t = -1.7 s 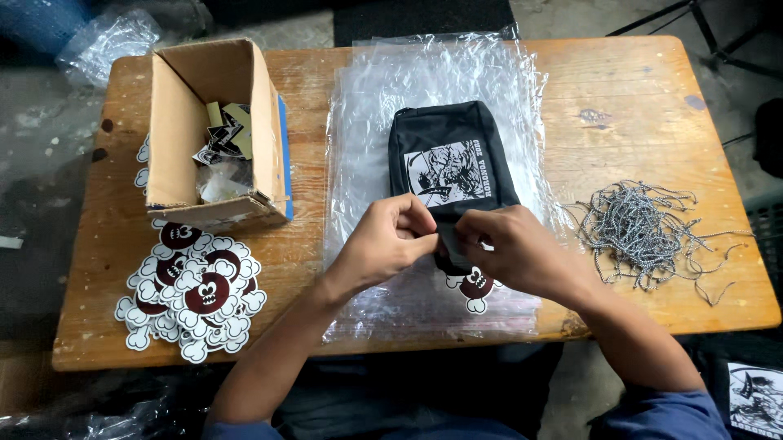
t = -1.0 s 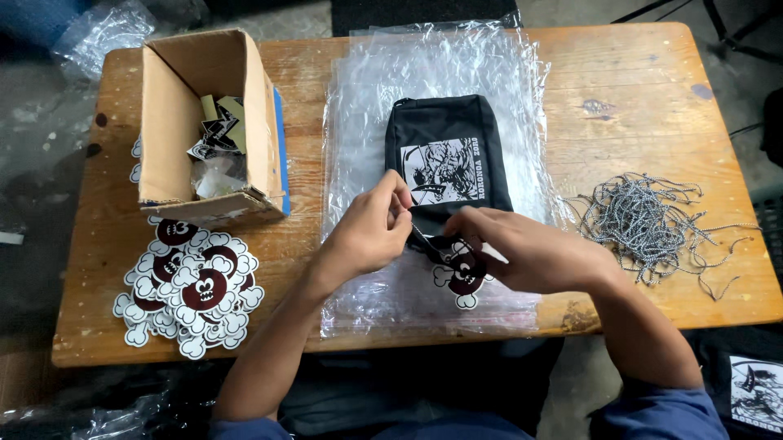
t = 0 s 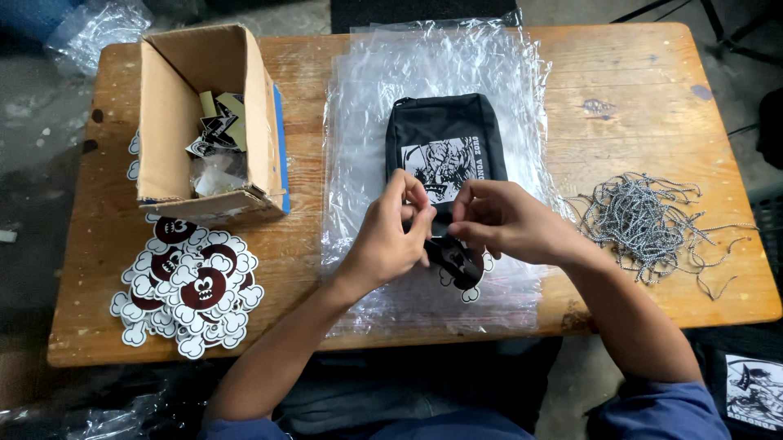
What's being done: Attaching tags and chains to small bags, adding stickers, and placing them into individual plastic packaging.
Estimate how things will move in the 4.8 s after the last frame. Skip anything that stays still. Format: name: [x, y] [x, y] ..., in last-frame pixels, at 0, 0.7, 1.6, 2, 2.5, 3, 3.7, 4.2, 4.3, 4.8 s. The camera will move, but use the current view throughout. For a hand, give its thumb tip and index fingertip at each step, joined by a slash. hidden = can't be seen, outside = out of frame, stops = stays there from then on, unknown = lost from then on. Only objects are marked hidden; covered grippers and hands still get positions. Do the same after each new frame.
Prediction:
gray braided tag string: [439, 235] [443, 220] [440, 205] [440, 210] [442, 211] [437, 236] [454, 210] [449, 201] [449, 201] [442, 203]
left hand: [431, 207]/[426, 200] [441, 210]/[436, 203] [438, 198]/[426, 190] [439, 199]/[426, 190] [439, 216]/[442, 212] [436, 212]/[438, 212] [436, 207]/[446, 205] stops
right hand: [452, 233]/[455, 226] [460, 224]/[441, 221] [448, 210]/[442, 199] [443, 214]/[438, 208] [450, 210]/[445, 203] [488, 275]/[494, 261] [471, 209]/[465, 207] [454, 201]/[448, 190] [450, 206]/[446, 189] [445, 209]/[441, 199]

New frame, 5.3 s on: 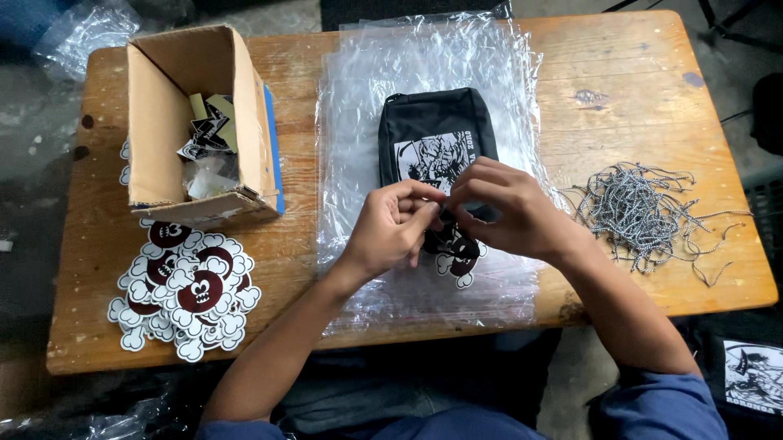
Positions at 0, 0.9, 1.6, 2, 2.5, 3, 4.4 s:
skull and crossbones tag: [461, 254] [460, 254] [459, 255] [461, 260] [459, 257] [458, 255] [494, 233]
left hand: [433, 204]/[443, 199] [435, 208]/[443, 214] [437, 204]/[442, 203] [441, 205]/[441, 207] [431, 202]/[439, 208] [435, 201]/[440, 206] [423, 230]/[425, 228]

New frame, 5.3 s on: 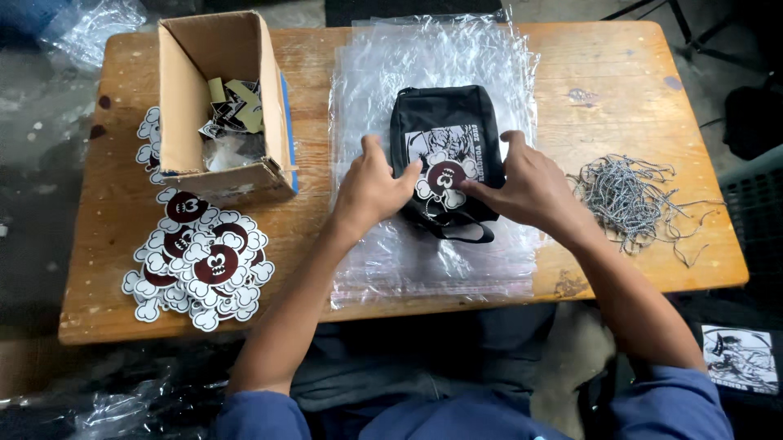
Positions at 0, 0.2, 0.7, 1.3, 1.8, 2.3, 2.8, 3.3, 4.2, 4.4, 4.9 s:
black pouch with dark illustrated patch: [445, 155] [448, 149] [501, 163] [541, 235] [589, 278] [552, 294] [510, 232] [471, 152] [462, 147] [461, 149] [454, 149]
skull and crossbones tag: [445, 178] [445, 173] [498, 201] [544, 258] [600, 304] [558, 316] [498, 248] [457, 163] [454, 160] stops
gray braided tag string: [438, 214] [441, 208] [503, 251] [570, 290] [632, 349] [589, 361] [512, 287] hidden hidden hidden hidden
clear plastic packaging bag: [434, 163] [434, 163] [434, 163] [433, 160] [435, 160] [446, 160] [445, 163] [459, 172] [448, 167] stops
left hand: [418, 166]/[381, 147] [446, 159]/[413, 154] [467, 178]/[453, 199] [415, 229]/[411, 219] [424, 258]/[418, 250] [478, 217]/[474, 216] [490, 215]/[486, 213] [512, 218]/[510, 219] [390, 277]/[385, 253] [412, 314]/[382, 272] [454, 243]/[451, 176]
right hand: [464, 185]/[505, 140] [470, 166]/[517, 133] [538, 227]/[566, 194] [584, 271]/[606, 257] [646, 317]/[658, 290] [615, 326]/[621, 308] [558, 266]/[560, 249] [504, 201]/[510, 199] [492, 231]/[493, 220] [523, 299]/[514, 280] [459, 219]/[480, 148]

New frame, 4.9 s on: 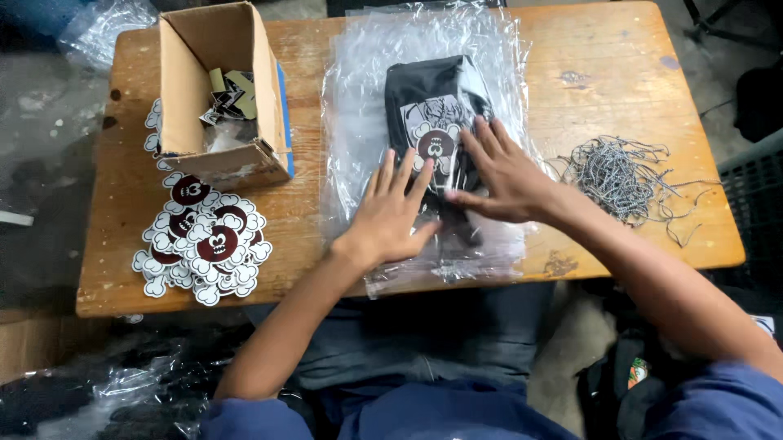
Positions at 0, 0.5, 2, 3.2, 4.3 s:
left hand: [439, 223]/[435, 158] [333, 192]/[329, 165] [346, 211]/[323, 171] [436, 188]/[439, 187] [368, 266]/[381, 242]
right hand: [442, 199]/[464, 130] [431, 195]/[454, 129] [382, 98]/[379, 90] [427, 198]/[444, 147] [519, 267]/[527, 247]

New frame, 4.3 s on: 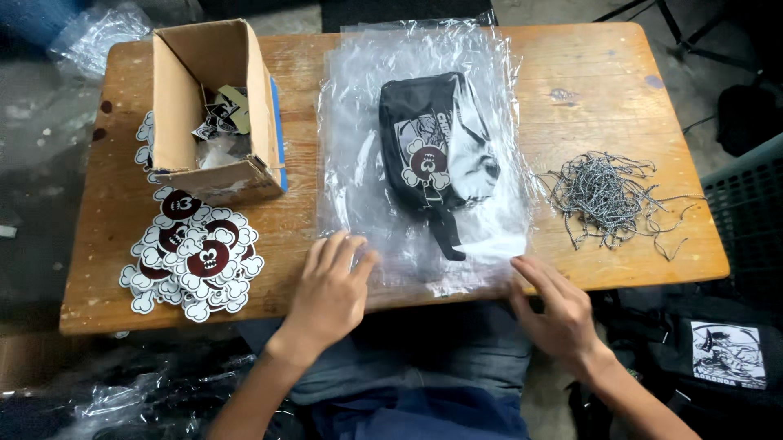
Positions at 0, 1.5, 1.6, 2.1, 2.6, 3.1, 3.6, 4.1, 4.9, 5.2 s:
black pouch with dark illustrated patch: [438, 142] [438, 142] [438, 142] [438, 142] [428, 120] [250, 328] outside outside hidden hidden
clear plastic packaging bag: [428, 161] [422, 131] [421, 131] [421, 131] [416, 113] [193, 307] outside outside hidden hidden
left hand: [360, 279]/[373, 255] [330, 195]/[325, 172] [347, 195]/[360, 170] [391, 223]/[424, 172] [363, 197]/[353, 167] [149, 376]/[81, 372] outside outside [567, 394]/[576, 386] [621, 430]/[619, 405]
right hand: [511, 280]/[518, 260] [490, 158]/[497, 167] [489, 160]/[496, 166] [488, 164]/[504, 138] [440, 166]/[453, 143] [335, 250]/[317, 254] outside outside [604, 361]/[605, 359] outside

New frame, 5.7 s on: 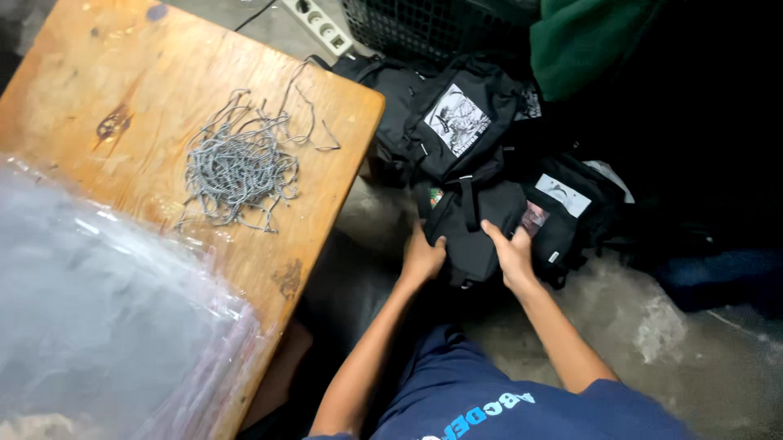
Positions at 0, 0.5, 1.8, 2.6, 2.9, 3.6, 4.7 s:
black pouch with white cartoon patch: [475, 230] [411, 213] [13, 387] [15, 397] [11, 399] [4, 376] outside
left hand: [445, 235]/[427, 221] [393, 301]/[393, 227] [15, 411]/outside outside outside outside outside
right hand: [481, 220]/[495, 222] [415, 274]/[431, 272] [55, 363]/[14, 302] outside/[28, 307] outside outside/[13, 285] outside

